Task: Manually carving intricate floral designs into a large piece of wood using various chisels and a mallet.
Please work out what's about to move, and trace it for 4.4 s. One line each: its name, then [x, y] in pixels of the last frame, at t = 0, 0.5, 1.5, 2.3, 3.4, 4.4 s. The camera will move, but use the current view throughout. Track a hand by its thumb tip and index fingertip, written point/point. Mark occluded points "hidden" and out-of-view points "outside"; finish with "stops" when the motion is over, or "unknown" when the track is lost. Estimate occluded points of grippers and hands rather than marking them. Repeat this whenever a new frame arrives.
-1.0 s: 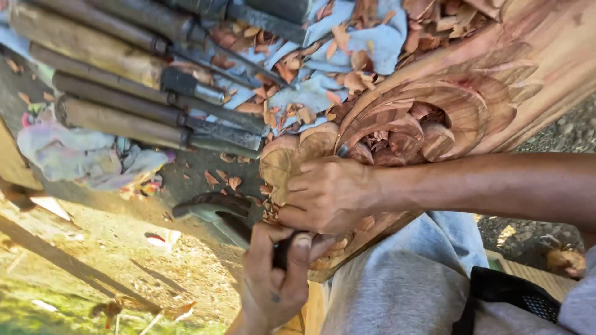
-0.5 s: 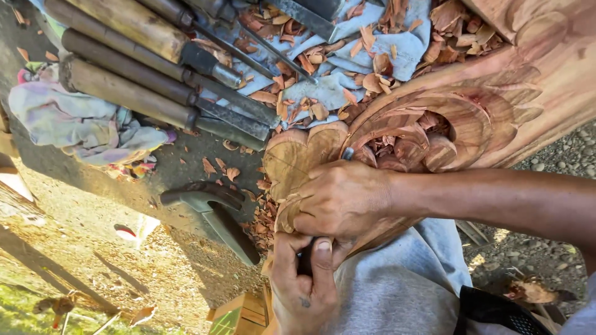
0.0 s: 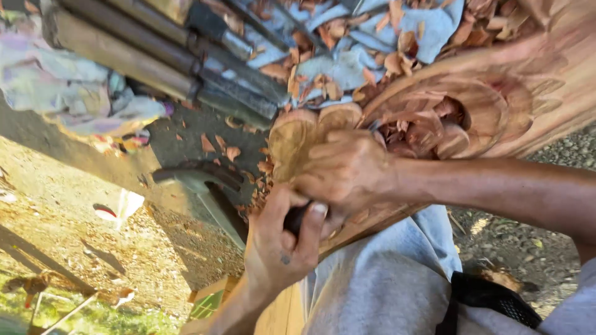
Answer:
dark-handled carving chisel: [331, 179] [325, 184] [317, 170] [238, 233] [344, 213] [348, 192]
left hand: [318, 207]/[303, 212] [314, 212]/[298, 218] [305, 185]/[300, 175] [242, 263]/[234, 235] [346, 236]/[348, 214] [365, 209]/[364, 200]
right hand: [317, 221]/[314, 194] [312, 217]/[302, 196] [287, 191]/[310, 175] [343, 147]/[331, 115] [369, 236]/[345, 211] [351, 234]/[365, 202]

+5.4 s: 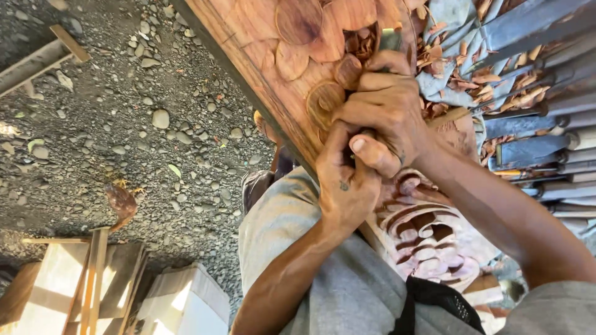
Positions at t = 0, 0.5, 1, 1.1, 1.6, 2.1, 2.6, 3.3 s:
dark-handled carving chisel: [369, 100] [373, 123] [377, 119] [374, 120] [375, 116] [372, 121] [374, 119] [388, 113]
left hand: [365, 142]/[375, 135] [363, 149]/[371, 145] [371, 144]/[375, 137] [373, 148]/[377, 141] [372, 147]/[376, 143] [369, 156]/[373, 156] [366, 151]/[370, 144] [396, 148]/[397, 134]
right hand: [358, 151]/[341, 126] [366, 184]/[338, 127] [370, 181]/[354, 141] [367, 173]/[353, 140] [362, 170]/[361, 145] [362, 182]/[357, 150] [369, 179]/[341, 133] [378, 153]/[349, 125]

